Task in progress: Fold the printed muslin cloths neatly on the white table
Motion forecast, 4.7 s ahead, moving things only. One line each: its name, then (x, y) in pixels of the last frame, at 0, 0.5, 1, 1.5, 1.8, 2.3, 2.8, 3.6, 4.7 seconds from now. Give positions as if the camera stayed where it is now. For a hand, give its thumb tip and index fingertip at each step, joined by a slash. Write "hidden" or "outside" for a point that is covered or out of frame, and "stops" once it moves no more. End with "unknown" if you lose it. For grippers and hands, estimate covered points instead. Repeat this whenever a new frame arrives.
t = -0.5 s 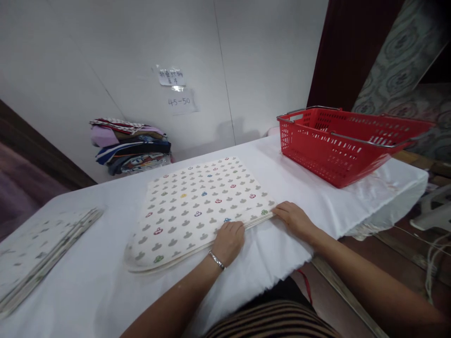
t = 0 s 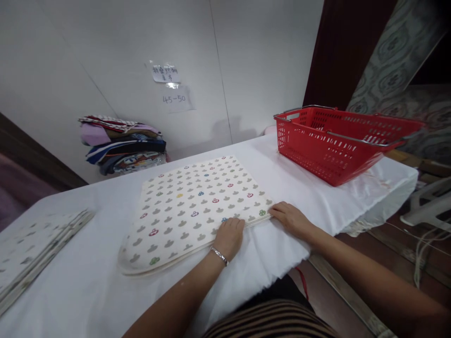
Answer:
cream muslin cloth with mushroom print: (192, 206) (193, 205) (192, 206) (192, 206) (192, 205) (192, 205) (193, 204) (191, 206) (201, 206)
left hand: (239, 231)/(244, 227) (250, 232)/(251, 229) (247, 230)/(250, 231) (248, 230)/(250, 231) (249, 230)/(250, 231) (250, 231)/(251, 230) (251, 231)/(258, 227) (251, 232)/(258, 227) (250, 231)/(250, 227)
right hand: (276, 217)/(268, 213) (281, 215)/(273, 213) (281, 216)/(273, 214) (266, 220)/(265, 222) (265, 223)/(267, 225) (264, 223)/(269, 225) (268, 223)/(267, 225) (249, 205)/(247, 191) (253, 231)/(246, 220)

